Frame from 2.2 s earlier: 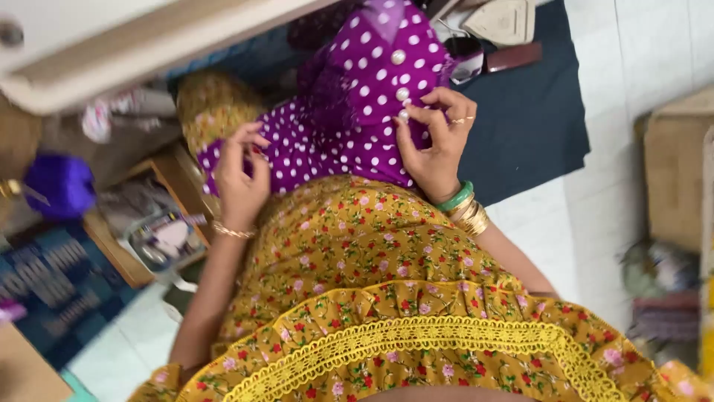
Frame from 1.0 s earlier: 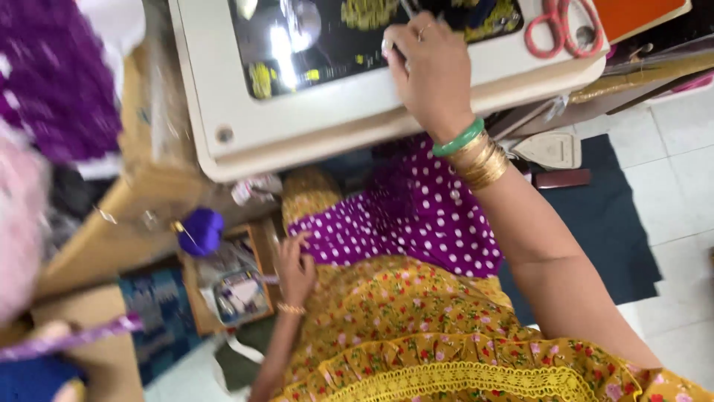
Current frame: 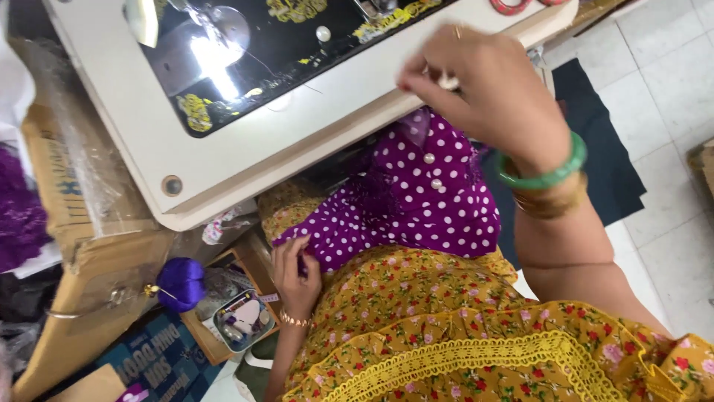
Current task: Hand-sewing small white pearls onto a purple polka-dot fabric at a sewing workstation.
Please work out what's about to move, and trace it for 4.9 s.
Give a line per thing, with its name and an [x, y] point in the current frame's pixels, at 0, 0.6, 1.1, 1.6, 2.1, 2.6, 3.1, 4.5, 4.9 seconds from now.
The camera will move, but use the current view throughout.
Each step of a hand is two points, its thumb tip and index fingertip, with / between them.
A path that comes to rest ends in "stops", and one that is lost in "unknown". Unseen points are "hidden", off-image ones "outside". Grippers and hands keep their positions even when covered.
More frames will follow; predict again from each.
purple polka-dot garment: [413, 201] [420, 188] [417, 177] [421, 180] [421, 180] [412, 183] [422, 177] [423, 189] [418, 189]
white pearl bead: [428, 157] [452, 164] [434, 175] [426, 190] [426, 198] [412, 193] [433, 167] [415, 157] [402, 171]
left hand: [303, 252]/[307, 237] [424, 159]/[428, 141] [431, 182]/[422, 174] [427, 189]/[424, 187] [417, 201]/[410, 201] [406, 197]/[402, 194] [411, 176]/[420, 162] [406, 162]/[402, 151] [394, 172]/[389, 158]
right hand: [403, 80]/[410, 85] [441, 166]/[444, 154] [440, 184]/[438, 182] [454, 194]/[456, 189] [457, 205]/[449, 205] [447, 199]/[436, 201] [432, 178]/[433, 156] [421, 91]/[426, 88] unknown

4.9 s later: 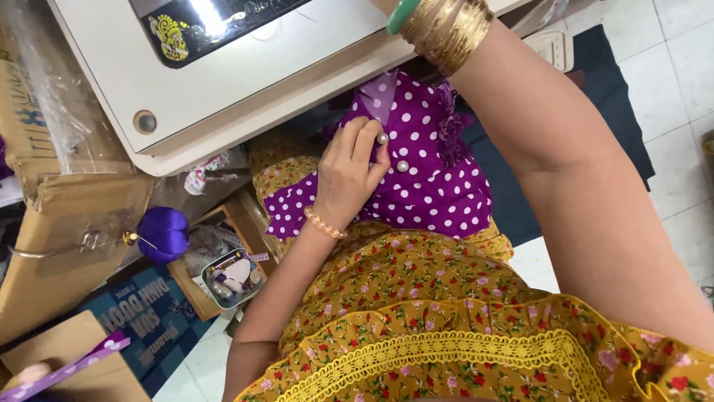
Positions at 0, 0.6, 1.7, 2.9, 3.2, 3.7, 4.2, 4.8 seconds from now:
purple polka-dot garment: [407, 162] [409, 165] [408, 154] [411, 149] [417, 150] [418, 147] [416, 146] [406, 151]
white pearl bead: [383, 138] [387, 138] [394, 133] [396, 136] [413, 132] [407, 134] [411, 132] [398, 150]
metal thread snips: hidden hidden [424, 146] [446, 140] [475, 131] [442, 143] [431, 145] [425, 145]
left hand: [385, 142]/[380, 126] [388, 145]/[386, 136] [395, 136]/[396, 127] [397, 139]/[398, 129] [415, 143]/[407, 123] [409, 137]/[411, 128] [411, 136]/[410, 125] [400, 149]/[396, 145]

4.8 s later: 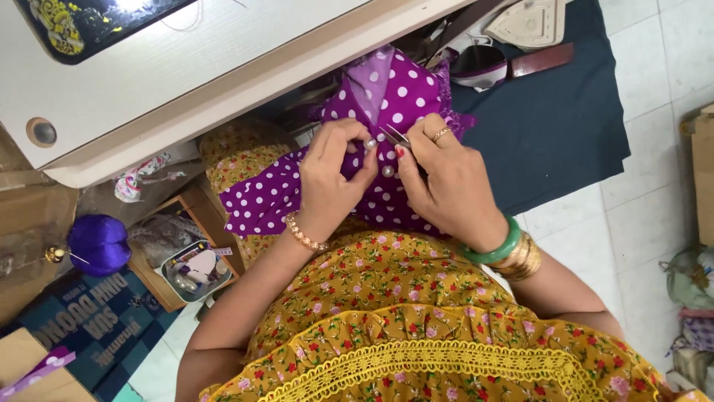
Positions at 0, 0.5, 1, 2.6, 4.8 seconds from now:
purple polka-dot garment: [379, 145] [382, 151] [380, 152] [384, 157] [384, 162]
white pearl bead: [370, 144] [371, 151] [366, 147] [371, 161] hidden
metal thread snips: [400, 140] [393, 149] [388, 154] [395, 159] hidden
left hand: [373, 142]/[369, 139] [370, 150]/[366, 143] [368, 154]/[358, 142] [383, 165]/[367, 154] unknown
right hand: [401, 149]/[410, 165] [402, 160]/[427, 168] [401, 148]/[412, 159] [380, 162]/[402, 161] unknown

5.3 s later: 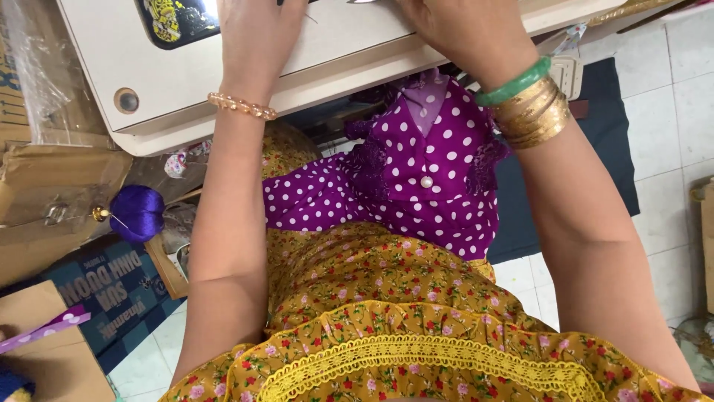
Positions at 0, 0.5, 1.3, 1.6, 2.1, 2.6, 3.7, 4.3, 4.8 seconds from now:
purple polka-dot garment: [413, 179] [416, 179] [427, 174] [417, 169] [413, 168] [395, 164] stops

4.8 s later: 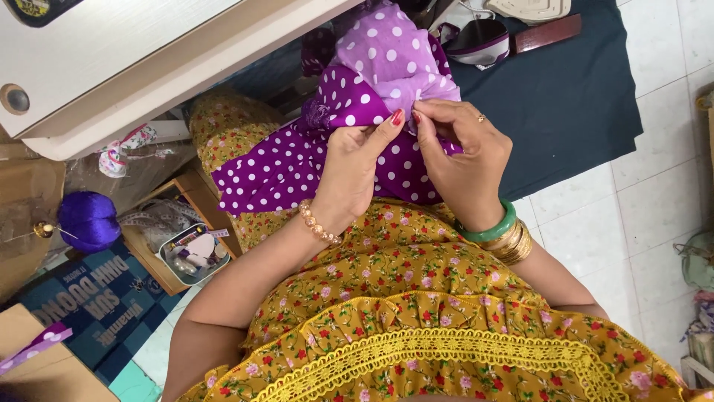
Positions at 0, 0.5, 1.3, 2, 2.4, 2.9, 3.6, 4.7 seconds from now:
purple polka-dot garment: [368, 123] [369, 121] [368, 121] [370, 117] [367, 115] [368, 115] [368, 115] [385, 115]
left hand: [405, 120]/[410, 110] [401, 127]/[409, 118] [395, 126]/[399, 123] [404, 94]/[415, 120] [393, 106]/[407, 117] [400, 99]/[397, 128] [396, 94]/[408, 108] [408, 103]/[411, 108]
right hand: [419, 113]/[419, 107] [425, 106]/[418, 114] [420, 115]/[430, 101] [434, 107]/[433, 99] [423, 91]/[416, 88] [451, 72]/[446, 70] [418, 101]/[412, 97] unknown

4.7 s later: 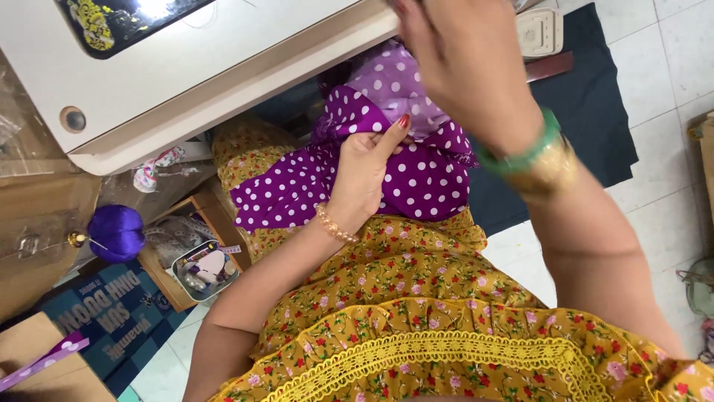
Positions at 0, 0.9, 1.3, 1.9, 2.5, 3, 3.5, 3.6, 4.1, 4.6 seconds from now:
metal thread snips: hidden [435, 131] [433, 129] [452, 152] [461, 134] [458, 135] [462, 132] [462, 128] [444, 133] [474, 104]
left hand: [406, 130]/[408, 134] [399, 135]/[404, 129] [401, 130]/[406, 132] [414, 133]/[422, 148] [414, 152]/[390, 173] [421, 131]/[440, 118] [409, 128]/[426, 118] [404, 131]/[418, 122] [400, 131]/[417, 122] [403, 143]/[416, 137]

